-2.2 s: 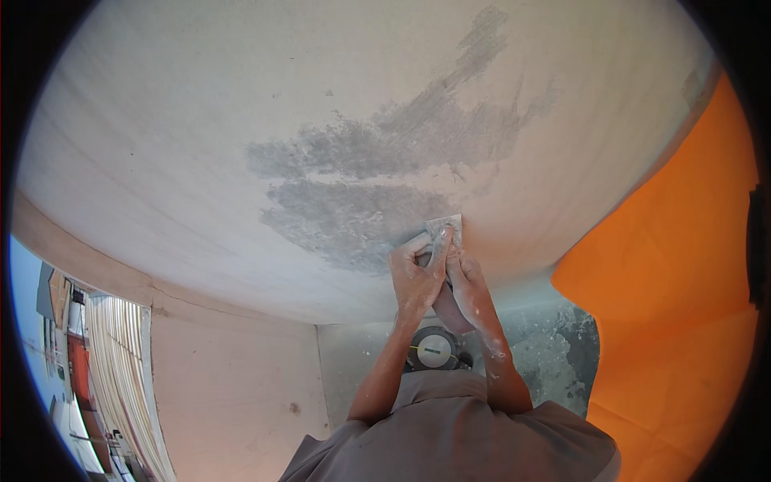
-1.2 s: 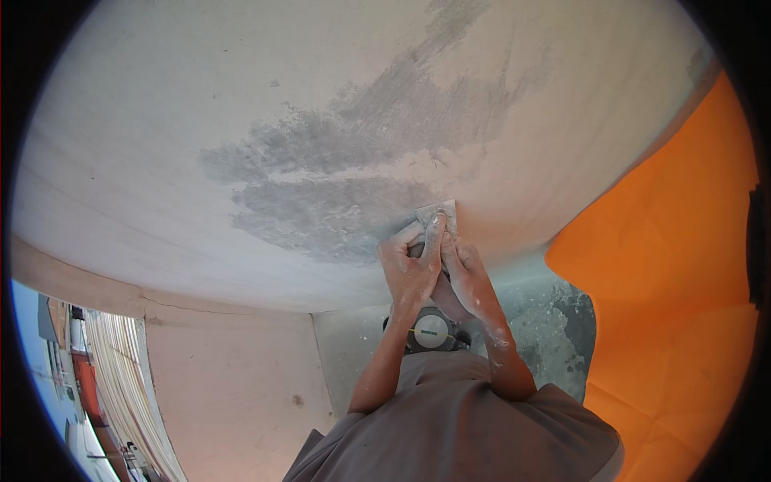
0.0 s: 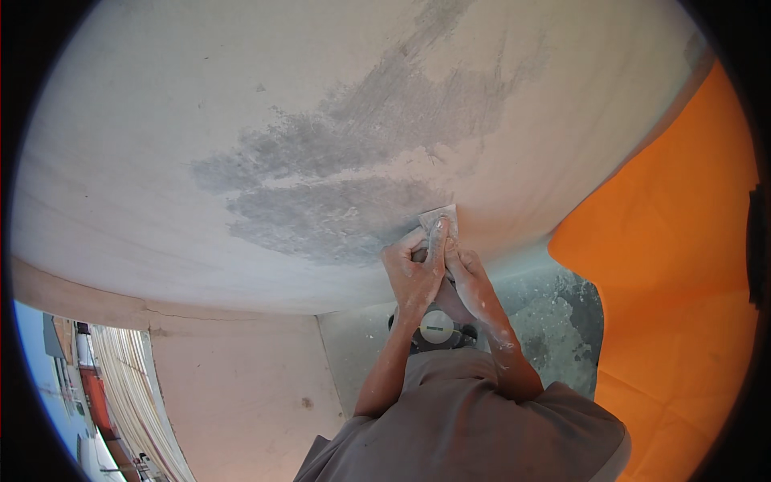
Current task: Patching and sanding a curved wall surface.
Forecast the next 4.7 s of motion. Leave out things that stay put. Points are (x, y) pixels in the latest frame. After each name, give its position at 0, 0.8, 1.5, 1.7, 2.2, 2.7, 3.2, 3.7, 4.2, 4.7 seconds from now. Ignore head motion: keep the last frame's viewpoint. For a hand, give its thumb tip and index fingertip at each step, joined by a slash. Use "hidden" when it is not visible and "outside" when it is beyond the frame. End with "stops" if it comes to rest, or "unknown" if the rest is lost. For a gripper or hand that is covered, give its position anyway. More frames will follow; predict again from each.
metal putty knife: (443, 229) (446, 225) (445, 216) (446, 227) (446, 223) (448, 206) (443, 222) (441, 220) (433, 212) (428, 197)
reddish sandpaper sheet: (448, 298) (449, 296) (452, 291) (451, 299) (452, 295) (457, 283) (453, 295) (455, 293) (448, 290) (444, 281)
left hand: (438, 226)/(439, 239) (438, 221)/(440, 232) (439, 215)/(443, 228) (441, 219)/(444, 236) (441, 218)/(446, 230) (442, 202)/(446, 214) (433, 214)/(439, 228) (432, 209)/(441, 222) (425, 204)/(438, 215) (421, 188)/(433, 199)
right hand: (447, 240)/(427, 263) (446, 236)/(428, 259) (445, 232)/(426, 252) (452, 234)/(425, 250) (449, 234)/(434, 259) (450, 223)/(428, 247) (447, 230)/(433, 260) (446, 224)/(430, 257) (440, 222)/(433, 260) (432, 207)/(431, 256)

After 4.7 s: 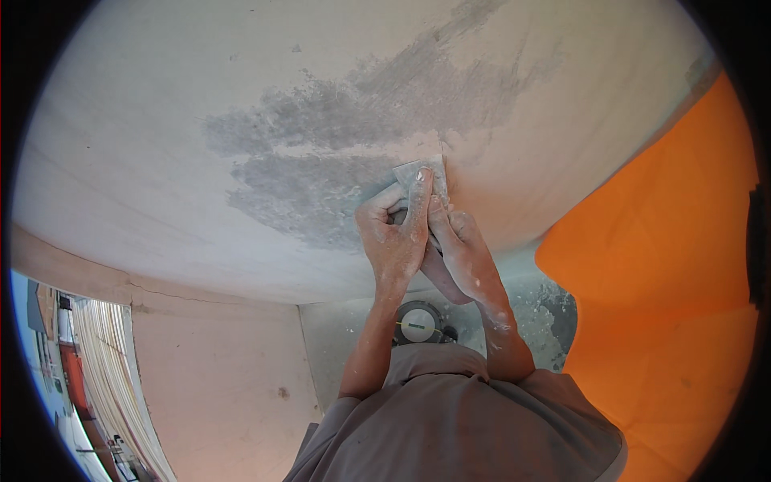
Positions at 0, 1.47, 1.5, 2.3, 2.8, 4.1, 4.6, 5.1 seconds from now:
left hand: (423, 178)/(434, 192) (424, 174)/(431, 190) (422, 172)/(431, 191) (433, 177)/(429, 201) (438, 182)/(428, 215) (429, 175)/(440, 194) (424, 186)/(432, 204) (423, 181)/(429, 199)
right hand: (433, 198)/(426, 247) (434, 198)/(434, 241) (432, 199)/(434, 242) (443, 190)/(424, 231) (445, 203)/(423, 236) (442, 192)/(443, 247) (437, 204)/(435, 255) (435, 207)/(423, 257)

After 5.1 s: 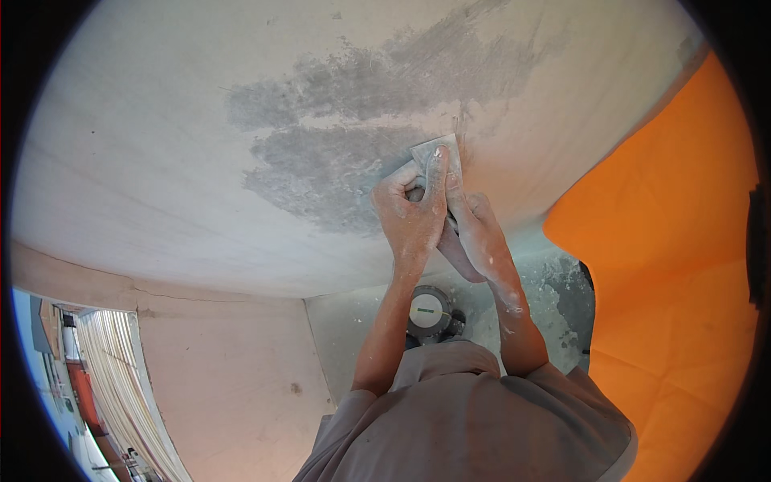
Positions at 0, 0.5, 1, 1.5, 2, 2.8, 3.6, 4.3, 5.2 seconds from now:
metal putty knife: (445, 167) (442, 160) (443, 162) (446, 165) (455, 144) (452, 160) (451, 170) (455, 150) (455, 158)
left hand: (439, 157)/(443, 174) (436, 149)/(441, 168) (436, 152)/(438, 173) (442, 151)/(443, 172) (452, 130)/(454, 156) (449, 144)/(452, 168) (447, 150)/(449, 178) (450, 137)/(448, 169) (452, 136)/(450, 169)
right hand: (452, 181)/(441, 232) (447, 173)/(429, 223) (446, 172)/(435, 217) (453, 173)/(442, 225) (460, 158)/(452, 215) (458, 166)/(445, 220) (453, 176)/(441, 224) (461, 159)/(440, 208) (459, 162)/(440, 210)

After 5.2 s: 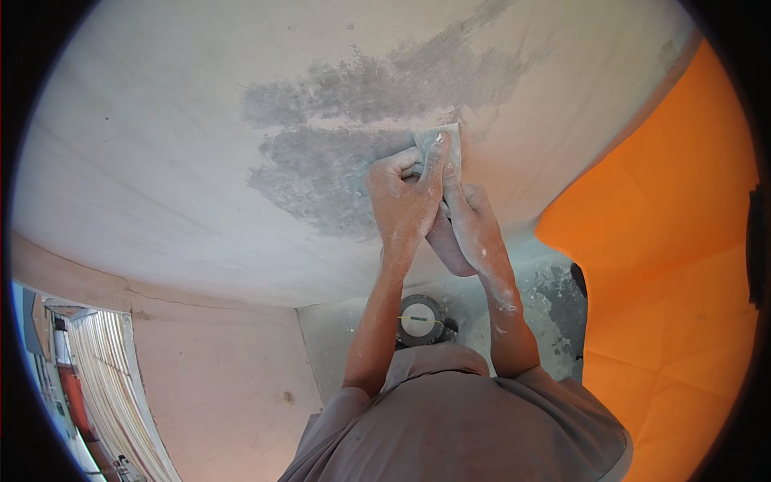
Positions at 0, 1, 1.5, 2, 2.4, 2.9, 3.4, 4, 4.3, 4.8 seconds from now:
metal putty knife: (447, 158) (448, 136) (433, 200) (478, 150) (507, 155) (530, 154) (508, 158) (500, 153) (501, 152) (510, 143)
reddish sandpaper sheet: (446, 245) (449, 230) (423, 269) (374, 251) (380, 254) (388, 267) (380, 278) (381, 278) (381, 280) (378, 283)
left hand: (445, 137)/(442, 169) (443, 118)/(440, 155) (427, 186)/(428, 203) (367, 161)/(381, 181) (370, 153)/(386, 179) (380, 173)/(396, 199) (372, 188)/(386, 213) (372, 187)/(386, 209) (371, 192)/(384, 212) (374, 201)/(384, 217)
right hand: (451, 162)/(433, 209) (452, 147)/(429, 194) (444, 204)/(438, 242) (485, 159)/(494, 187) (510, 162)/(518, 185) (532, 157)/(543, 181) (513, 167)/(526, 189) (504, 164)/(519, 185) (509, 163)/(517, 174) (516, 151)/(530, 174)

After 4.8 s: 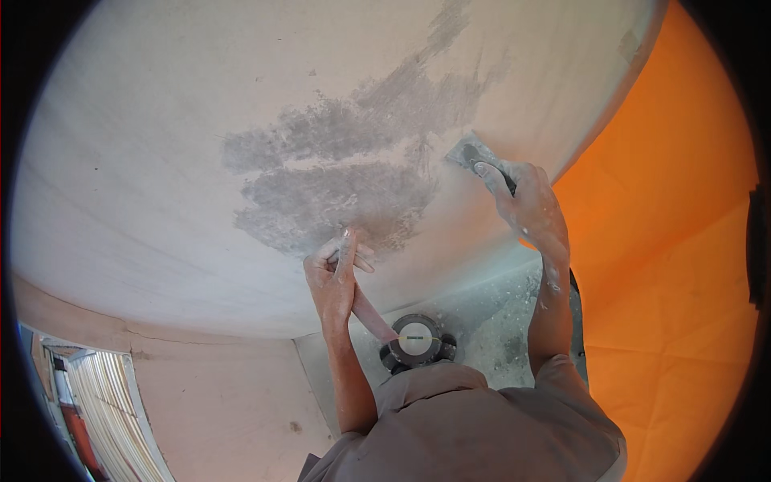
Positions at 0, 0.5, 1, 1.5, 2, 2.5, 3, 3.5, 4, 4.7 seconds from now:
metal putty knife: (478, 160) (489, 178) (475, 159) (487, 161) (458, 180) (515, 207) (444, 280) (478, 211) (437, 225) (397, 208)
reddish sandpaper sheet: (366, 310) (369, 305) (366, 298) (364, 293) (357, 304) (353, 309) (340, 324) (350, 312) (395, 319) (416, 282)
left hand: (354, 232)/(366, 246) (355, 228)/(368, 247) (353, 212)/(367, 234) (349, 213)/(364, 234) (344, 223)/(360, 244) (346, 230)/(360, 248) (351, 245)/(360, 262) (378, 232)/(382, 251) (420, 235)/(425, 224) (400, 200)/(410, 203)
right hand: (484, 168)/(502, 187) (494, 188)/(512, 211) (477, 171)/(497, 194) (492, 173)/(512, 193) (464, 193)/(494, 215) (510, 219)/(523, 254) (452, 302)/(449, 287) (484, 234)/(478, 256) (445, 236)/(437, 264) (407, 227)/(395, 226)

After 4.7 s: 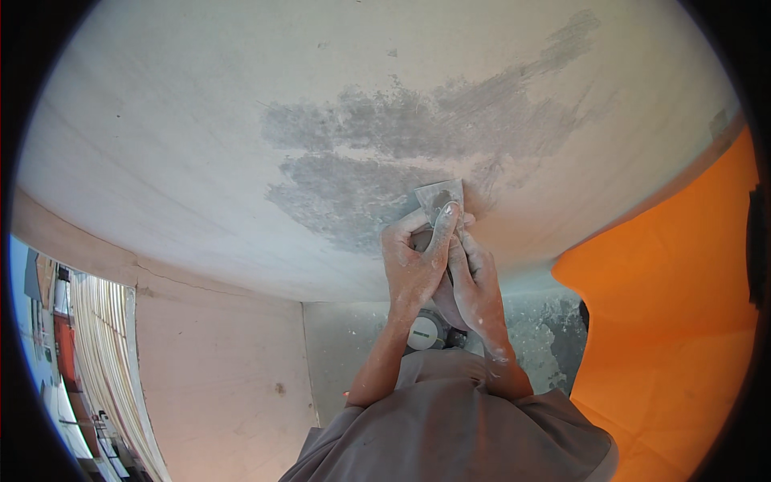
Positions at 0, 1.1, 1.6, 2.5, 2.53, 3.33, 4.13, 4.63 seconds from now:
metal putty knife: (447, 214) (453, 214) (450, 204) (449, 213) (449, 212) (449, 215) (456, 206) (461, 193)
left hand: (453, 208)/(462, 212) (456, 211)/(464, 218) (450, 204)/(462, 218) (454, 205)/(461, 217) (454, 203)/(461, 216) (459, 206)/(465, 216) (460, 205)/(466, 215) (465, 194)/(469, 206)
right hand: (452, 237)/(439, 230) (453, 242)/(436, 242) (452, 236)/(439, 247) (449, 235)/(433, 253) (452, 235)/(435, 251) (458, 239)/(437, 253) (456, 237)/(436, 255) (459, 225)/(437, 241)

